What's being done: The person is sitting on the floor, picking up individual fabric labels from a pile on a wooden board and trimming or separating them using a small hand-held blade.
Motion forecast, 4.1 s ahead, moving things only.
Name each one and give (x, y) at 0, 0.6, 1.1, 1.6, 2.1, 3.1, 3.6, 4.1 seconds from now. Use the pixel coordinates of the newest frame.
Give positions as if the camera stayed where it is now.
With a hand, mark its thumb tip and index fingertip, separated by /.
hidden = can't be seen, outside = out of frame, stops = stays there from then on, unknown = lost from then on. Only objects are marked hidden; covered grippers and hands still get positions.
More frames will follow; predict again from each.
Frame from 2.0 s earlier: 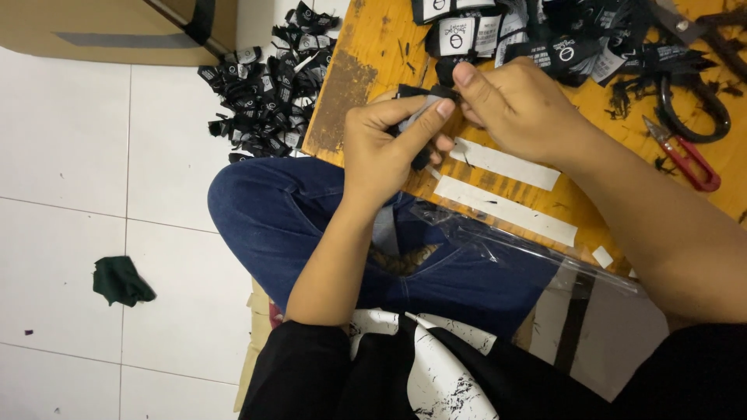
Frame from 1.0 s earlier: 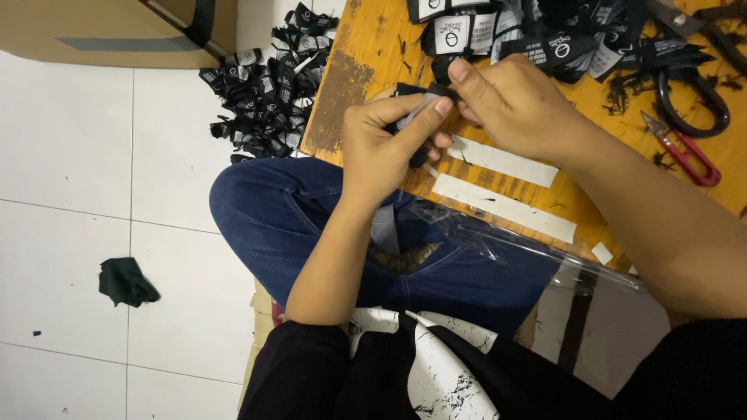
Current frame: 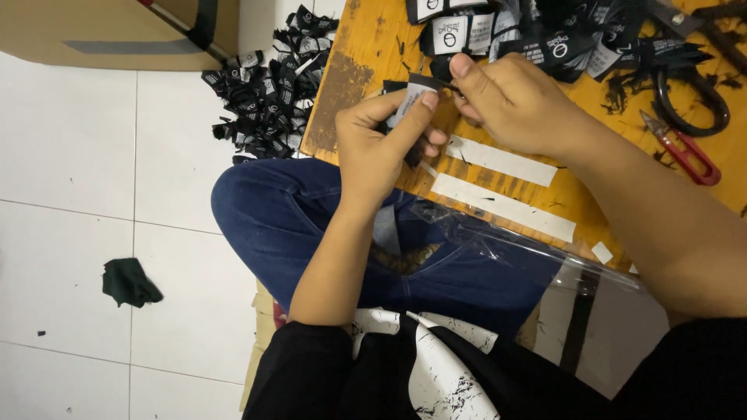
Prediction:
bunch of black and grey fabric labels: (407, 107) (407, 110) (408, 110) (410, 108) (412, 114) (426, 121) (418, 117) (417, 115)
small dark metal thread snips: (451, 87) (449, 89) (449, 88) (473, 94) (498, 101) (500, 75) (477, 80) (443, 89)
left hand: (430, 102)/(437, 96) (428, 103)/(436, 98) (429, 103)/(436, 101) (430, 102)/(437, 98) (403, 103)/(425, 62) (433, 110)/(428, 92) (430, 106)/(438, 97) (431, 105)/(439, 93)
right hand: (457, 63)/(488, 129) (453, 68)/(489, 133) (454, 69)/(489, 131) (463, 62)/(492, 129) (435, 130)/(438, 114) (443, 99)/(448, 88) (489, 60)/(457, 93) (454, 74)/(472, 119)

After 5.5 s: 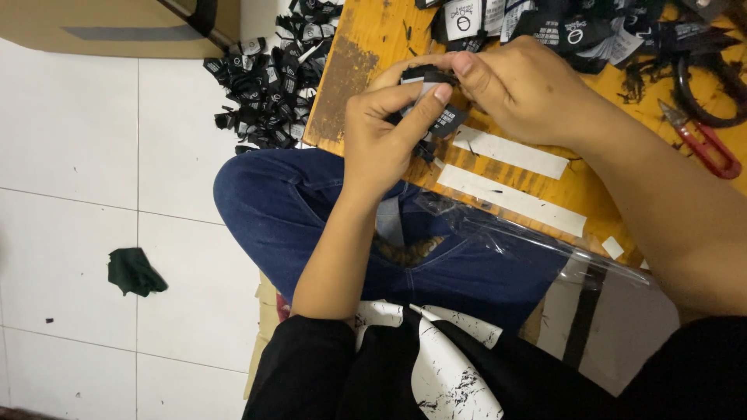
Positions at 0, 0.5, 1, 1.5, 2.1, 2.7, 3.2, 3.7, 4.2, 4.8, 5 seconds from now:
small dark metal thread snips: (453, 76) (453, 77) (452, 77) (457, 80) (456, 78) (505, 67) (508, 76) (504, 60) stops
left hand: (448, 97)/(455, 86) (451, 100)/(457, 89) (450, 102)/(456, 91) (454, 103)/(461, 93) (453, 103)/(460, 89) (404, 75)/(452, 57) (436, 96)/(409, 14) (443, 100)/(416, 24) (441, 94)/(411, 56) (439, 92)/(446, 83) (443, 93)/(446, 90)
right hand: (456, 63)/(486, 113) (457, 60)/(444, 89) (456, 65)/(484, 111) (458, 60)/(464, 104) (461, 57)/(493, 115) (445, 93)/(443, 76) (447, 89)/(465, 94) (448, 79)/(462, 70) (448, 76)/(456, 69) (448, 81)/(454, 56) (447, 77)/(453, 66)

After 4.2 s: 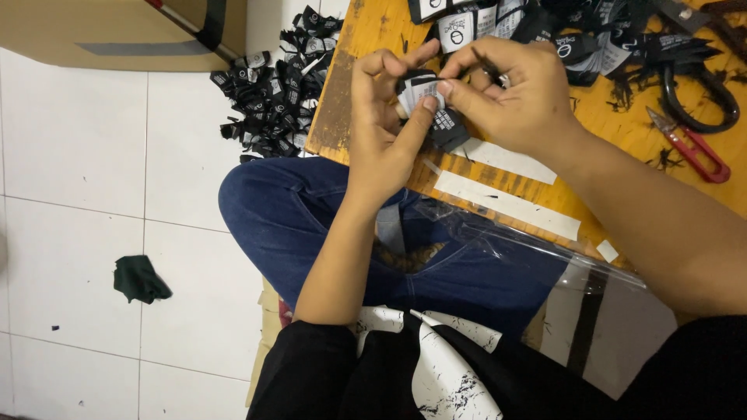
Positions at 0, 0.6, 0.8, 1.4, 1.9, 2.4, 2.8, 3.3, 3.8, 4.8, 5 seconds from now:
bunch of black and grey fabric labels: (432, 111) (434, 116) (433, 118) (428, 112) (423, 116) (415, 120) stops
small dark metal thread snips: (494, 73) (499, 73) (498, 74) (495, 73) (484, 72) (449, 89) (442, 90) stops
left hand: (435, 104)/(405, 68) (433, 102)/(440, 93) (436, 102)/(439, 100) (435, 99)/(405, 74) (440, 107)/(448, 101) (431, 101)/(439, 118) (433, 101)/(441, 113) (433, 102)/(441, 112) (434, 103)/(440, 112) (430, 104)/(437, 104) (431, 102)/(438, 106)
right hand: (442, 86)/(449, 80) (442, 91)/(446, 68) (441, 88)/(446, 77) (442, 83)/(446, 75) (499, 73)/(456, 83) (457, 62)/(464, 112) (449, 64)/(466, 109) stops

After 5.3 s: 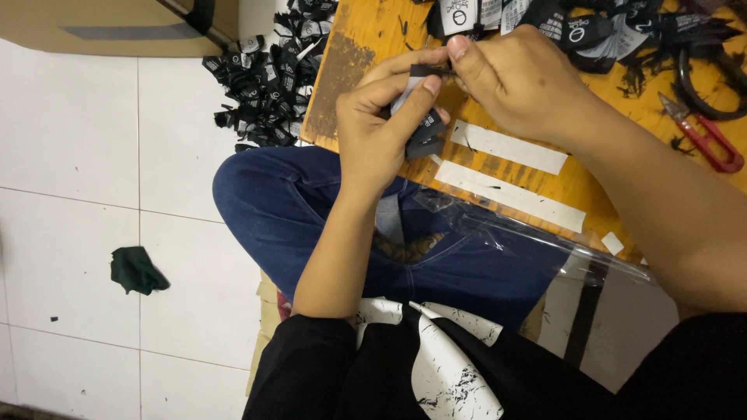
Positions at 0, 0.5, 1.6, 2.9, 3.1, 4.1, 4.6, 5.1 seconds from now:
left hand: (437, 88)/(444, 91) (443, 92)/(451, 105) (449, 91)/(454, 101) (452, 93)/(457, 93) (454, 93)/(458, 93) (448, 92)/(455, 98) (438, 88)/(445, 102) (440, 87)/(446, 103)

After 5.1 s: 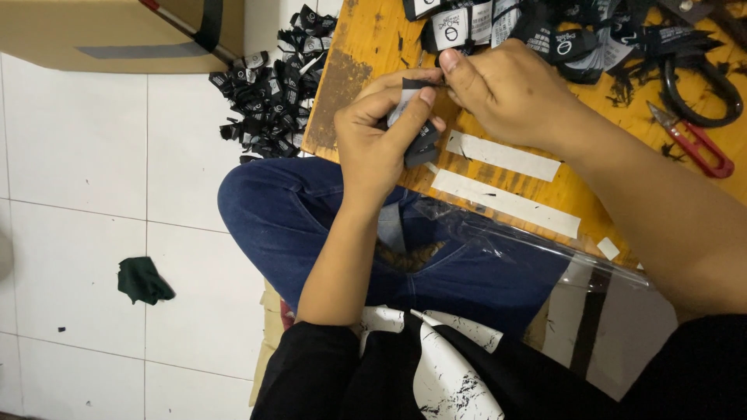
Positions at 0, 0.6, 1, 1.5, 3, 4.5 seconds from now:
left hand: (433, 100)/(439, 114) (432, 99)/(438, 97) (437, 103)/(442, 100) (440, 102)/(444, 110) (434, 101)/(441, 109) (432, 97)/(437, 94)

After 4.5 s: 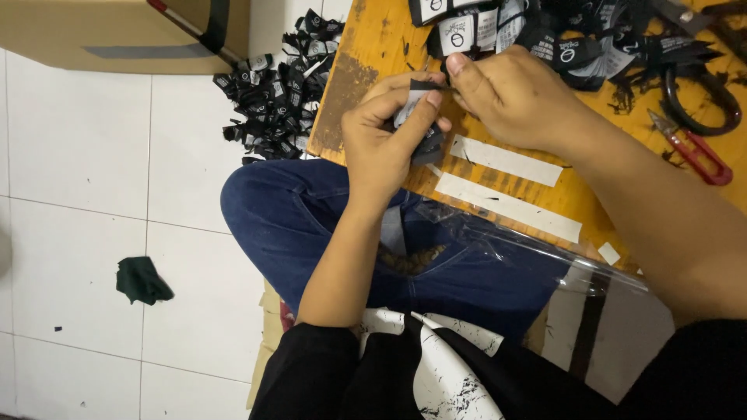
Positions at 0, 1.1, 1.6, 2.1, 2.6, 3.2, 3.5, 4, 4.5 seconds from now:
left hand: (436, 102)/(441, 99) (439, 107)/(445, 98) (441, 105)/(446, 102) (442, 106)/(447, 101) (445, 107)/(450, 104) (450, 110)/(451, 109) (451, 110)/(453, 113) (452, 112)/(455, 106) (455, 112)/(458, 108)

